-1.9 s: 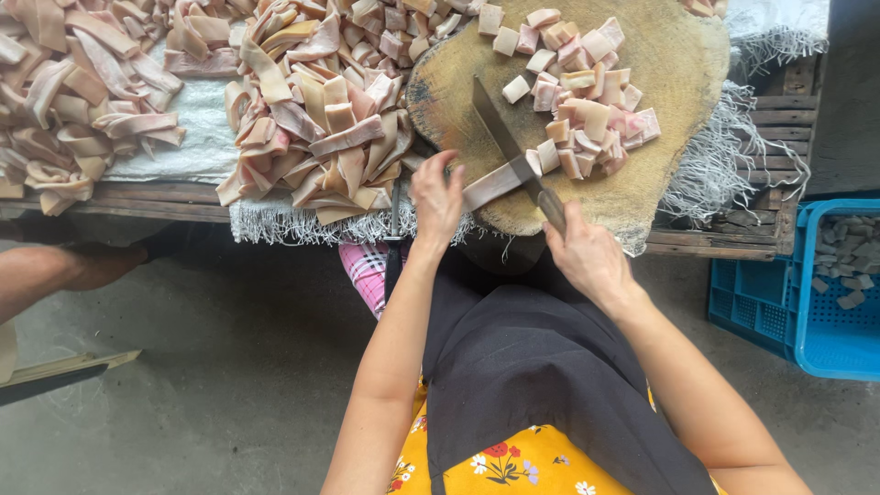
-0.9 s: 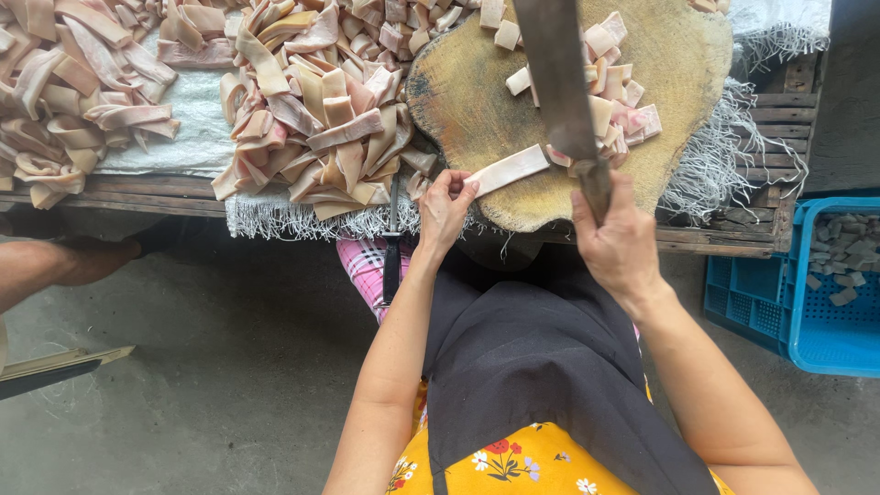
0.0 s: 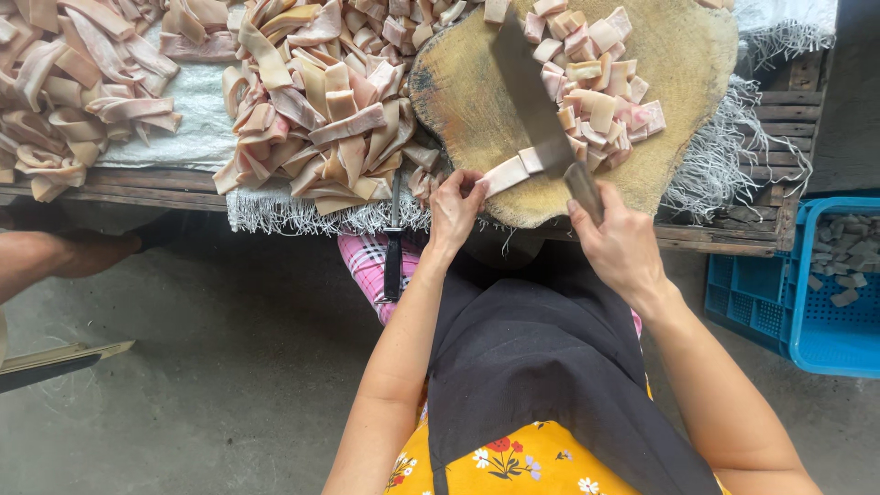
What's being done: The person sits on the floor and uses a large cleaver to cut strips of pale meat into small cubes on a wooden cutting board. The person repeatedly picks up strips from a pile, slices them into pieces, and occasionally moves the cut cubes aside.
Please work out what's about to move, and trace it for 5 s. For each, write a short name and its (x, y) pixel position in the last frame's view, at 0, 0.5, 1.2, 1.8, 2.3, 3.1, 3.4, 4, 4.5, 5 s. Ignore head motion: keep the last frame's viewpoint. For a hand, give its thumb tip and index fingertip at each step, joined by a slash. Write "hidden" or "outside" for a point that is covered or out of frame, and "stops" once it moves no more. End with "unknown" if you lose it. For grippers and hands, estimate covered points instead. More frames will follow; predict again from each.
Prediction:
large cleaver: (542, 117) (528, 135) (540, 115) (599, 150) (588, 143) (534, 137) (565, 97) (573, 94) (539, 100) (543, 114)
pale meat strip: (346, 127) (346, 127) (346, 127) (359, 124) (394, 138) (503, 175) (505, 172) (511, 170) (506, 172) (504, 160)
left hand: (486, 180)/(482, 177) (489, 177)/(487, 174) (483, 176)/(475, 153) (344, 146)/(333, 123) (391, 136)/(395, 134) (472, 189)/(470, 186) (480, 185)/(480, 183) (488, 178)/(489, 171) (490, 176)/(491, 172) (486, 171)/(478, 145)
right hand: (571, 202)/(589, 187) (559, 214)/(575, 191) (567, 211)/(585, 194) (617, 222)/(642, 212) (612, 218)/(631, 216) (559, 204)/(583, 199) (587, 187)/(602, 178) (584, 186)/(602, 180) (565, 193)/(583, 181) (569, 205)/(586, 192)

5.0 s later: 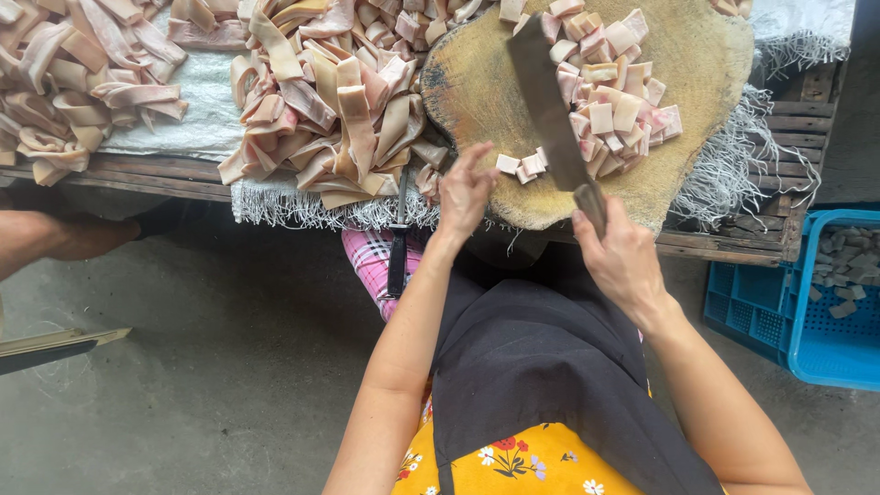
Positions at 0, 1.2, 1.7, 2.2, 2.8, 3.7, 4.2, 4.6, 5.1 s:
large cleaver: (554, 121) (597, 153) (596, 151) (601, 101) (604, 99) (541, 142) (525, 149) (563, 101) (558, 115)
pale meat strip: hidden (494, 109) (537, 176) (507, 177) (505, 175) (499, 177) (509, 177) (507, 169) (507, 169)
left hand: (493, 175)/(486, 149) (466, 152)/(480, 134) (502, 189)/(490, 175) (469, 191)/(464, 189) (479, 187)/(475, 180) (483, 177)/(481, 170) (491, 170)/(489, 165) (486, 160)/(489, 151) (476, 169)/(470, 152)
right hand: (578, 213)/(594, 201) (618, 223)/(641, 216) (614, 222)/(638, 220) (607, 200)/(629, 194) (601, 192)/(620, 186) (570, 211)/(589, 212) (552, 217)/(573, 213) (574, 206)/(593, 187) (583, 214)/(597, 202)

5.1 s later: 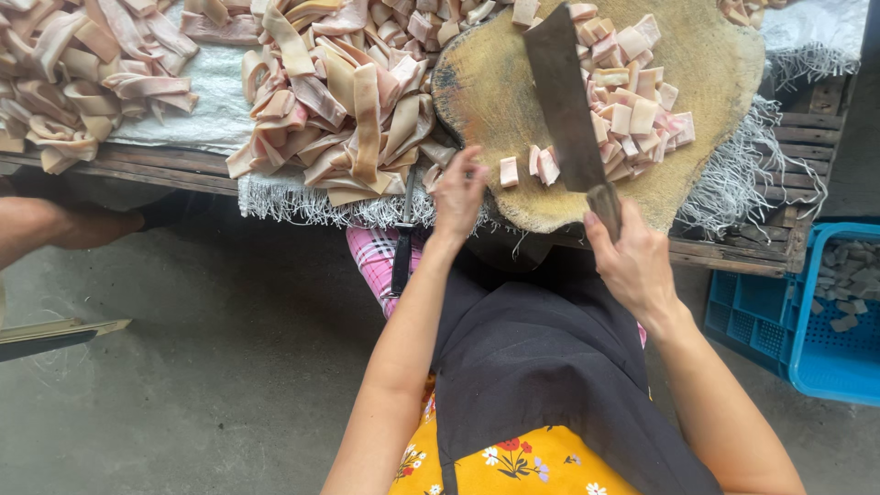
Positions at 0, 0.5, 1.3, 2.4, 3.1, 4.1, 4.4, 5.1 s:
large cleaver: (569, 117) (564, 167) (604, 146) (581, 88) (592, 107) (548, 113) (583, 137) (603, 102)
pale meat strip: (367, 117) (363, 116) (508, 137) (511, 172) (494, 171) (517, 173) (505, 180) (512, 187)
left hand: (484, 169)/(479, 152) (379, 165)/(350, 139) (457, 152)/(470, 158) (484, 183)/(477, 178) (468, 180)/(465, 176) (492, 183)/(486, 179) (488, 188)/(481, 184) (495, 193)/(486, 187)
right hand: (591, 216)/(605, 205) (596, 237)/(617, 231) (620, 220)/(645, 219) (596, 184)/(619, 174) (602, 186)/(622, 180) (570, 201)/(593, 177) (602, 215)/(623, 206) (619, 200)/(642, 181)

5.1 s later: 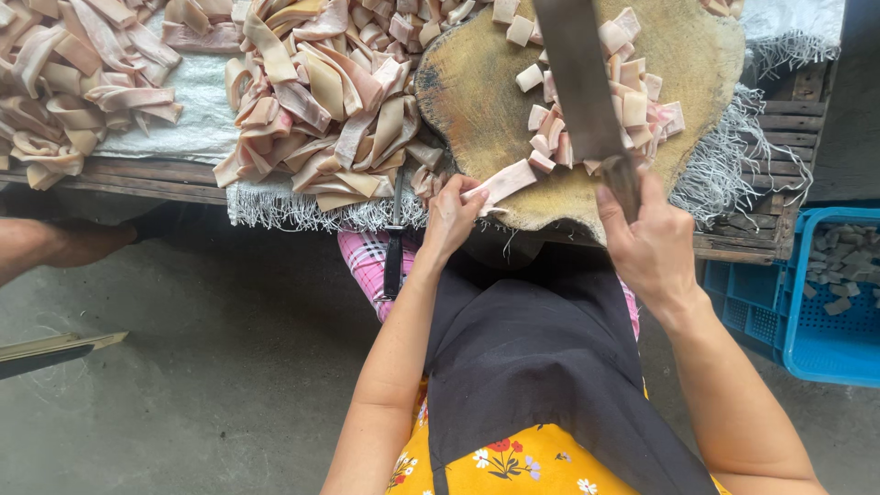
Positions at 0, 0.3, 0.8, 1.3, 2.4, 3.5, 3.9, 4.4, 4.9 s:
large cleaver: (584, 96) (532, 160) (522, 151) (540, 114) (517, 141) outside outside (628, 31) (673, 35)
small heap of meat cubes: (626, 94) (626, 94) (626, 94) (626, 94) (626, 94) outside outside hidden hidden
left hand: (484, 191)/(475, 185) (485, 193)/(476, 188) (490, 187)/(484, 183) (499, 185)/(492, 183) (506, 202)/(502, 183) (544, 6)/outside outside outside (608, 60)/(622, 27)
right hand: (605, 193)/(627, 173) (561, 232)/(586, 225) (550, 225)/(574, 214) (561, 219)/(582, 199) (549, 213)/(558, 213) (594, 62)/(615, 66) (580, 6)/(598, 5) (638, 103)/(659, 87) (662, 125)/(681, 127)

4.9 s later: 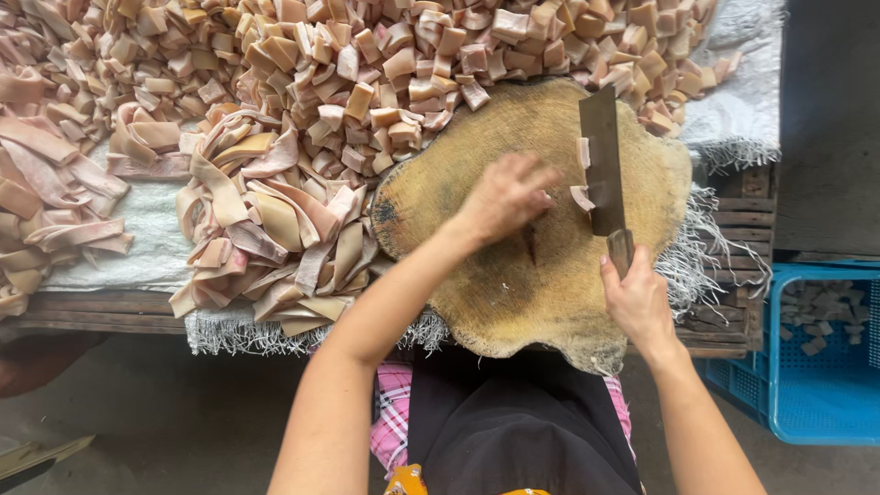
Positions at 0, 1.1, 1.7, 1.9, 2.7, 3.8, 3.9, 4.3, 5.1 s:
large cleaver: (605, 176) (628, 225) (646, 219) (638, 219) (652, 207) (592, 261) (586, 272) (592, 281) (585, 307)
pale meat strip: hidden hidden hidden hidden hidden hidden hidden (359, 229) (509, 307)
pile of meat strips: (270, 227) (270, 227) (270, 227) (270, 227) (298, 218) (272, 270) (270, 270) (267, 321) (267, 321)
left hand: (548, 199)/(557, 172) (554, 196)/(569, 179) (362, 72)/(362, 17) (328, 49)/outside (278, 129)/(231, 110) (335, 265)/(320, 242) (336, 252)/(319, 242) (364, 274)/(356, 227) (472, 320)/(465, 309)
right hand: (606, 258)/(625, 257) (619, 300)/(641, 296) (637, 296)/(659, 299) (625, 296)/(657, 294) (640, 283)/(665, 293) (610, 343)/(639, 330) (599, 353)/(629, 344) (599, 356)/(628, 347) (596, 382)/(618, 367)

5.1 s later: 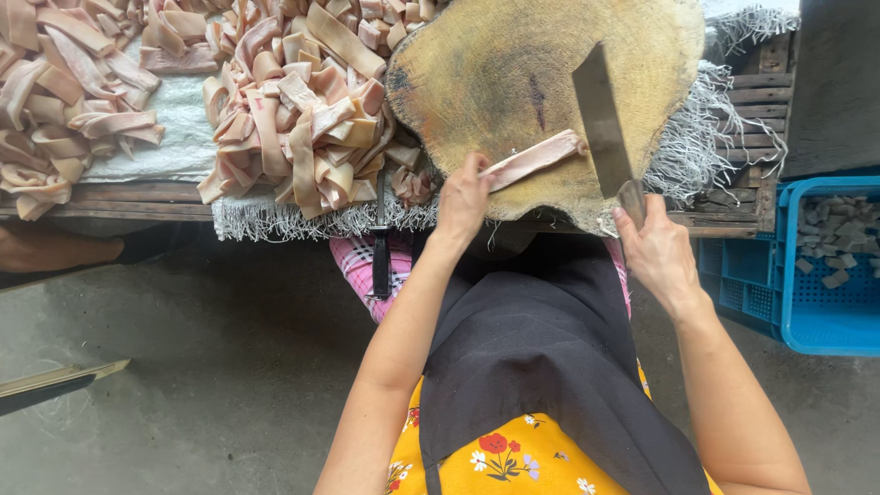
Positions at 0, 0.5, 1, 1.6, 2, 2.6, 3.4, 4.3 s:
large cleaver: (608, 135) (546, 106) (563, 85) (520, 132) (559, 88) (516, 119) (525, 119) (614, 132)
pale meat strip: (531, 159) (512, 162) (508, 167) (508, 170) (517, 168) (512, 171) (500, 170) hidden
left hand: (493, 174)/(486, 165) (466, 176)/(460, 171) (471, 177)/(467, 175) (479, 177)/(475, 175) (487, 175)/(483, 174) (491, 176)/(488, 172) (483, 173)/(476, 154) (323, 88)/(318, 78)
right hand: (615, 207)/(638, 198) (569, 189)/(592, 181) (572, 179)/(590, 170) (547, 202)/(572, 188) (570, 184)/(586, 180) (542, 207)/(563, 187) (555, 203)/(572, 193) (625, 208)/(645, 215)

